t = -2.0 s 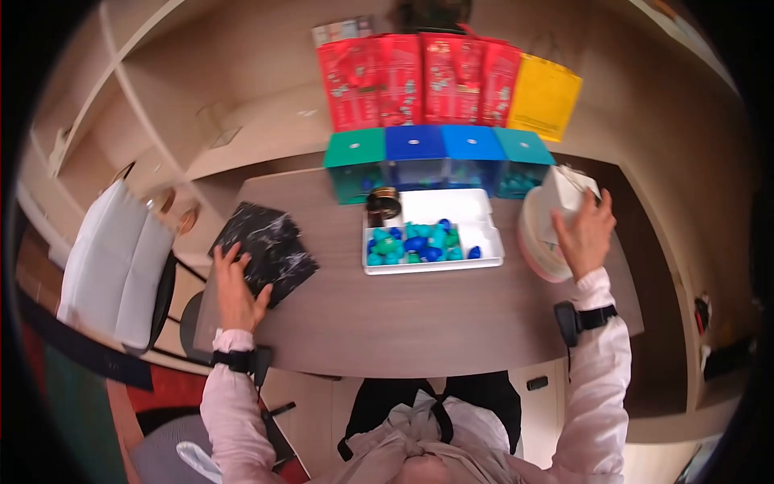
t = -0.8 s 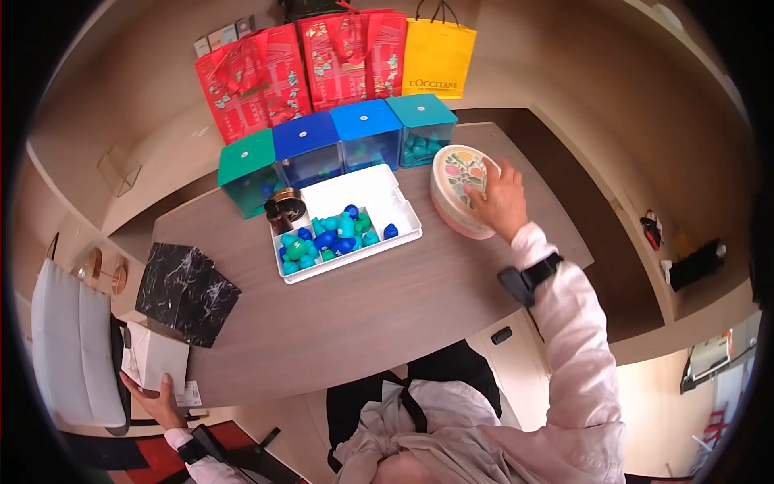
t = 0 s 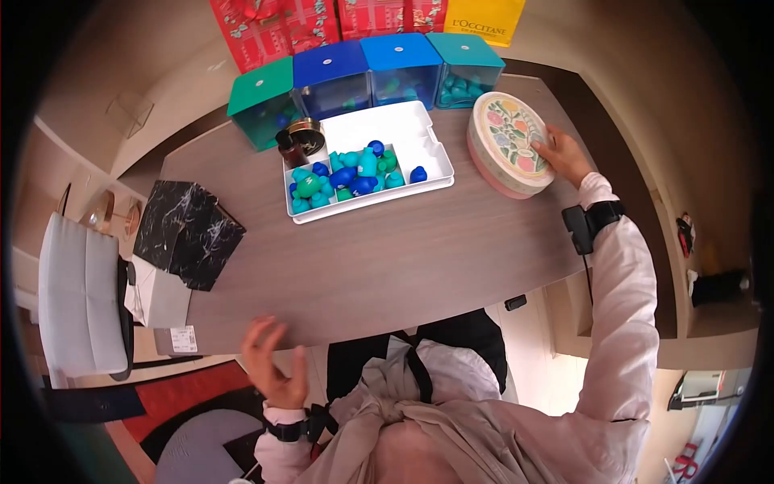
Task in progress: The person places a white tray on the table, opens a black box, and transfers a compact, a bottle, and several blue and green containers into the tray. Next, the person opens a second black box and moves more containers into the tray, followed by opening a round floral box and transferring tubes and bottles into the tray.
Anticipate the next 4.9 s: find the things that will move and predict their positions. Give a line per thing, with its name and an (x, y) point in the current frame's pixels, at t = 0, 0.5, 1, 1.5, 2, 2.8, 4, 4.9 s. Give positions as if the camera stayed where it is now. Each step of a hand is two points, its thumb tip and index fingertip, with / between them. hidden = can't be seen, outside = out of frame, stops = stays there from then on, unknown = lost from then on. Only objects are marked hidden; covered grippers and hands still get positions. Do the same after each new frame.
oval floral lid: (513, 138) (513, 144) (481, 255) (410, 286) (361, 290) (424, 244) (483, 182) (483, 182)
pink oval box base: (505, 162) (505, 171) (474, 267) hidden hidden (348, 304) (354, 288) (355, 286)
white tube with gold cap: hidden hidden hidden hidden hidden hidden (339, 275) (361, 122)
left hand: (296, 347)/(280, 326) (401, 341)/(405, 320) (445, 343)/(413, 267) (373, 346)/(337, 291) (315, 345)/(287, 283) (317, 347)/(270, 264) (354, 357)/(318, 309) (353, 355)/(309, 294)
right hand: (532, 142)/(544, 124) (504, 135)/(511, 100) (516, 250)/(539, 239) (478, 277)/(475, 252) (435, 278)/(438, 268) (543, 271)/(537, 237) (386, 271)/(384, 257) (389, 112)/(388, 108)

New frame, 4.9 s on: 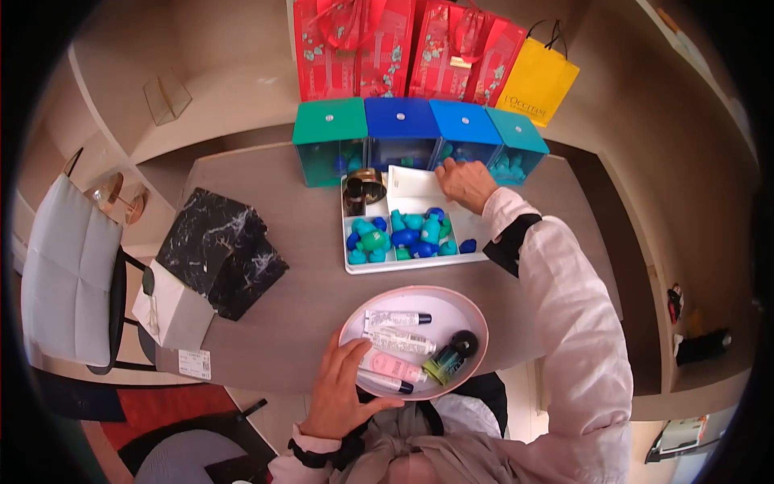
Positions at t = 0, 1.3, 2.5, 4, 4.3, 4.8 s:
green bottle with black cap: (450, 357) (486, 218) (477, 225) stops
pink hand cream tube: (402, 341) (402, 341) (445, 260) (426, 212) (426, 212) hidden
pink hand cream tube: (394, 367) (394, 367) (394, 367) (419, 329) (440, 189) (426, 201)
left hand: (402, 404)/(368, 346) (408, 400)/(371, 342) (375, 393)/(337, 356) (394, 387)/(350, 346) stops
right hand: (448, 180)/(447, 175) (493, 224)/(492, 198) (488, 264)/(477, 247) (460, 331)/(459, 317) (477, 194)/(472, 186) (434, 311)/(430, 304)

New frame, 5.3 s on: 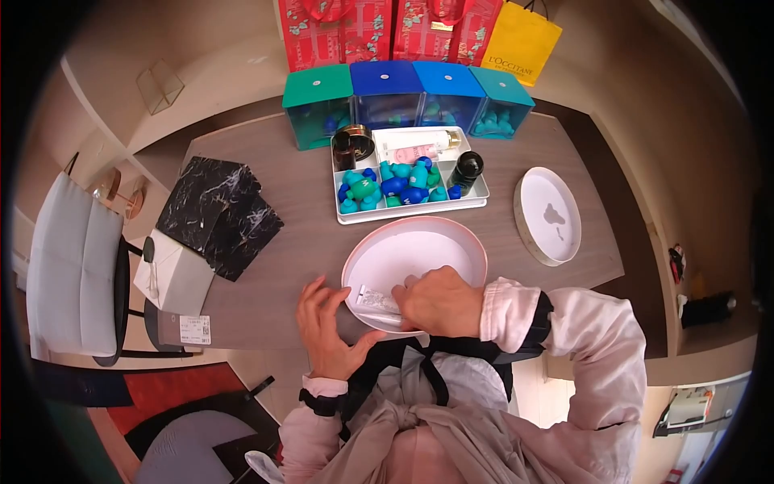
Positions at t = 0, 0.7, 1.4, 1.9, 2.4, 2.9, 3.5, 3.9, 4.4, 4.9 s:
oval floral lid: (548, 215) (548, 215) (551, 214) (553, 213) (559, 230) (532, 247) (422, 260) (416, 270) (415, 275) (414, 278)
pink oval box base: (414, 273) (420, 274) (419, 270) (423, 272) (427, 271) (417, 273) (416, 294) hidden hidden hidden
slim tube with dark cap: (381, 300) (394, 276) (406, 141) stops
slim tube with dark cap: (382, 317) (402, 283) (410, 151) stops
left hand: (388, 330)/(346, 291) (392, 332)/(345, 292) (390, 330)/(345, 292) (391, 331)/(345, 291) (390, 328)/(349, 291) (368, 318)/(342, 282) (358, 311)/(344, 281) (358, 305)/(348, 288) (360, 304)/(347, 285) (362, 311)/(347, 288)
right hand: (411, 318)/(408, 297) (432, 282)/(427, 265) (433, 143)/(437, 120) (541, 269)/(549, 253) (570, 282)/(578, 271) (599, 250)/(580, 251) (485, 220)/(483, 234) (476, 225)/(486, 235) (475, 235)/(480, 247) (470, 245)/(475, 259)

